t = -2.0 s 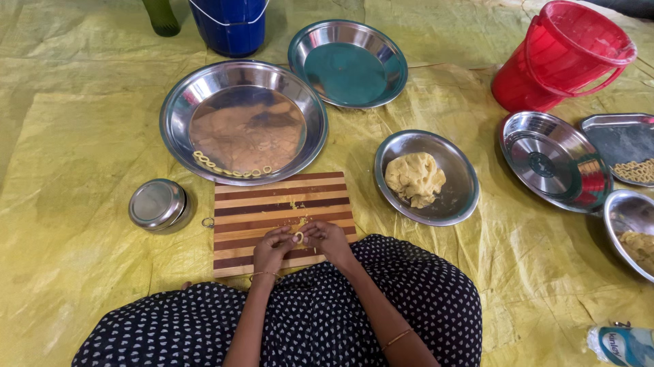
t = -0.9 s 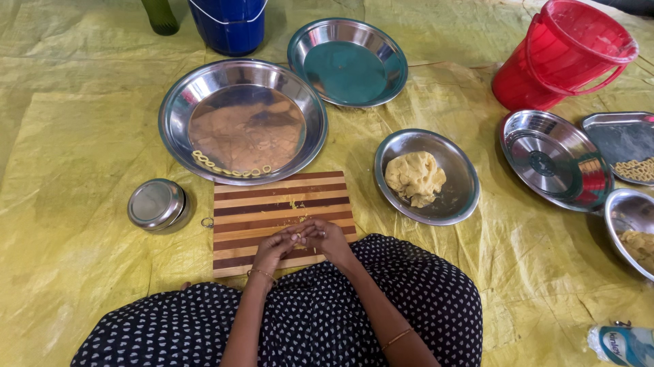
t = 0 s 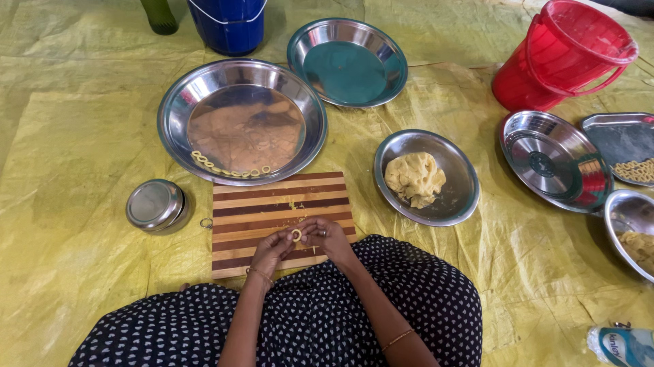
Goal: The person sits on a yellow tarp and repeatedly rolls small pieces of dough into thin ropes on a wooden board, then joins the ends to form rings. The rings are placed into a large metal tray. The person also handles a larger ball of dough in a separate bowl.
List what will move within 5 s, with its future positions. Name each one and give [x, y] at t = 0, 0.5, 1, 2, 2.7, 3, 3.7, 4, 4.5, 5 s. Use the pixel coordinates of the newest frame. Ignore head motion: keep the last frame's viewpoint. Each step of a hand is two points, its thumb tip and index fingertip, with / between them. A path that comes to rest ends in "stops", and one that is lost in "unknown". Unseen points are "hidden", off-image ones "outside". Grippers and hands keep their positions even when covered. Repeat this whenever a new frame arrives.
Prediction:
small dough ring: [296, 236] [296, 234] [281, 167] stops
left hand: [292, 235]/[296, 234] [285, 230]/[292, 233] [278, 224]/[282, 223] [282, 219]/[286, 219] [282, 221]/[286, 219] [281, 219]/[285, 217] [268, 227]/[272, 226] [261, 238]/[265, 237] [262, 246]/[266, 243] [266, 243]/[270, 240]
right hand: [302, 238]/[298, 228] [304, 237]/[300, 228] [287, 170]/[283, 164] [287, 170]/[278, 169] [286, 172]/[280, 172] [287, 173]/[276, 169] [451, 195]/[451, 186] [448, 202]/[453, 195] [433, 203]/[439, 194] [437, 203]/[439, 200]

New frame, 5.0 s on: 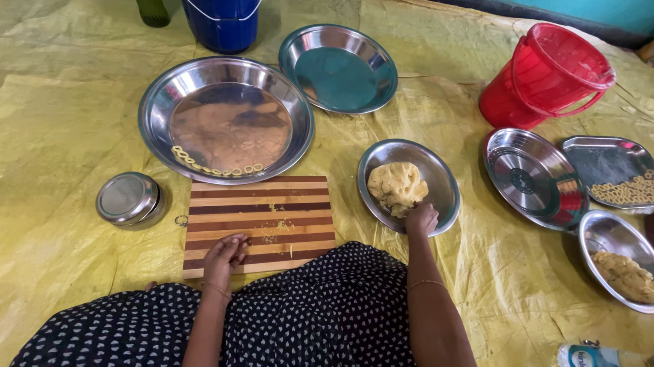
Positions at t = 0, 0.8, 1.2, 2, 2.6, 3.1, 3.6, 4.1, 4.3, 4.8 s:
small piece of dough: hidden hidden [311, 237] [296, 249] [292, 237] [295, 248] [292, 253] [289, 249] [288, 247] [285, 243]
left hand: [238, 238]/[242, 236] [231, 231]/[236, 228] [173, 202]/[178, 202] [215, 198]/[222, 199] [216, 199]/[223, 200] [217, 198]/[224, 199] [218, 200]/[224, 202] [218, 201]/[225, 201] [219, 201]/[225, 202] [226, 205]/[231, 204]
right hand: [413, 209]/[416, 206] [418, 201]/[422, 206] [312, 234]/[318, 236] [304, 244]/[300, 244] [299, 241]/[296, 240] [303, 236]/[301, 237] [296, 250]/[297, 250] [293, 233]/[296, 232] [294, 232]/[297, 232] [300, 213]/[302, 208]

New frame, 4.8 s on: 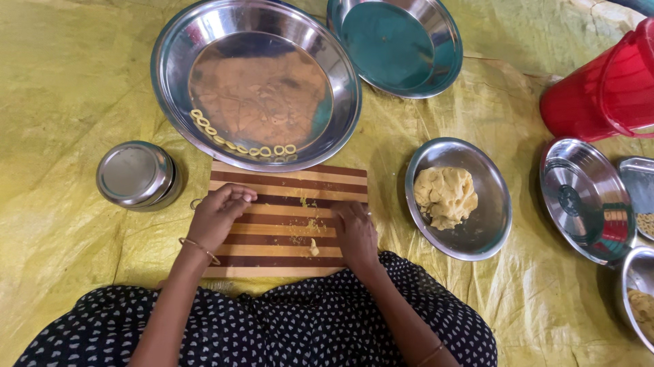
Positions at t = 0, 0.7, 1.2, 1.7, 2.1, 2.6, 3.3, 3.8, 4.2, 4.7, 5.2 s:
small piece of dough: [314, 247] hidden hidden hidden hidden hidden hidden hidden hidden hidden [324, 226]
left hand: [252, 198]/[256, 196] [233, 236]/[228, 195] [234, 240]/[228, 196] stops
right hand: [335, 215]/[337, 207] [324, 191]/[349, 161] [319, 190]/[342, 161] [315, 186]/[335, 157] [295, 200]/[307, 170] [278, 212]/[294, 182] [310, 186]/[335, 165] [309, 185]/[338, 164] [282, 200]/[307, 174] [284, 206]/[306, 180] [330, 180]/[356, 159]

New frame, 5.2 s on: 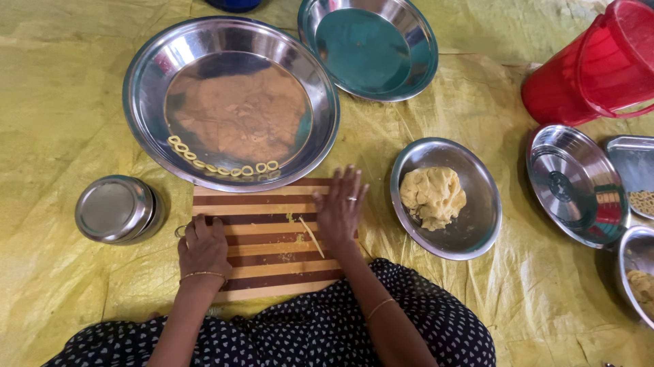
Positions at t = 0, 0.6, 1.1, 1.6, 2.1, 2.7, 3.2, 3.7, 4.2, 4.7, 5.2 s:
small piece of dough: [312, 236] [310, 237] hidden hidden hidden hidden [310, 234] [308, 229] stops
right hand: [313, 190]/[338, 166] [316, 187]/[341, 167] [280, 205]/[304, 181] [256, 224]/[277, 192] [289, 202]/[313, 178] [301, 194]/[326, 171] [312, 188]/[336, 167] [272, 209]/[291, 182] [258, 224]/[273, 192] [311, 199]/[330, 175] [313, 202]/[331, 177]

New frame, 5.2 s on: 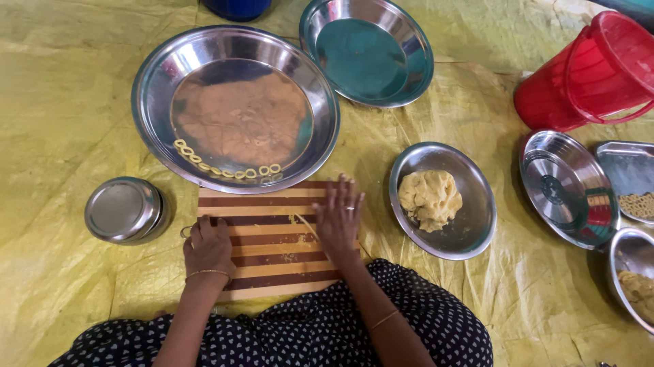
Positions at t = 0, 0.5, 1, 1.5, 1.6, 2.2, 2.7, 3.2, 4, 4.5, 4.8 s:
small piece of dough: [308, 225] hidden hidden hidden hidden hidden [303, 216] stops
right hand: [315, 203]/[332, 179] [293, 200]/[313, 177] [291, 197]/[312, 175] [285, 202]/[305, 179] [271, 212]/[290, 184] [302, 195]/[322, 173] [306, 194]/[323, 173] [270, 222]/[285, 193] [313, 201]/[329, 180] [275, 213]/[292, 186] [301, 197]/[320, 172]

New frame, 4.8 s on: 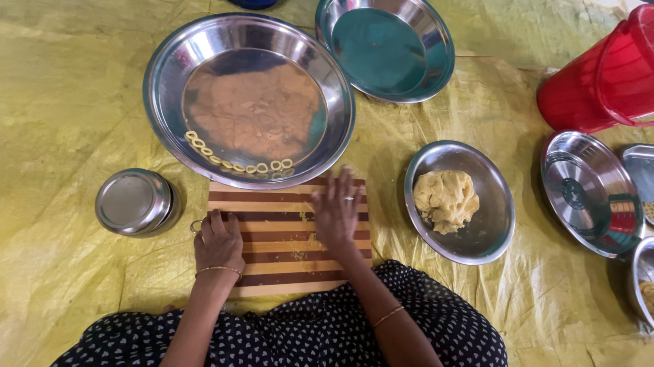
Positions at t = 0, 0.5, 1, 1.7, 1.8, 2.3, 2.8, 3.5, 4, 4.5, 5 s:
small piece of dough: [317, 209] [319, 208] [318, 228] [306, 258] [307, 258] [297, 264] [295, 267] [297, 270] [296, 269] [281, 251] [280, 258]
left hand: [230, 253]/[227, 212] [230, 255]/[226, 213] [273, 266]/[266, 242] [287, 265]/[291, 262] [287, 272]/[291, 267] [285, 267]/[283, 260] [290, 271]/[290, 264] [291, 274]/[293, 267] [290, 273]/[289, 270] [282, 254]/[283, 251] [280, 258]/[280, 250]
right hand: [312, 194]/[332, 168] [332, 221]/[341, 212] [325, 242]/[326, 238] [322, 268]/[318, 265] [320, 270]/[318, 265] [309, 273]/[306, 267] [306, 277]/[300, 274] [304, 275]/[301, 271] [305, 272]/[300, 269] [311, 266]/[305, 261] [298, 269]/[297, 263]

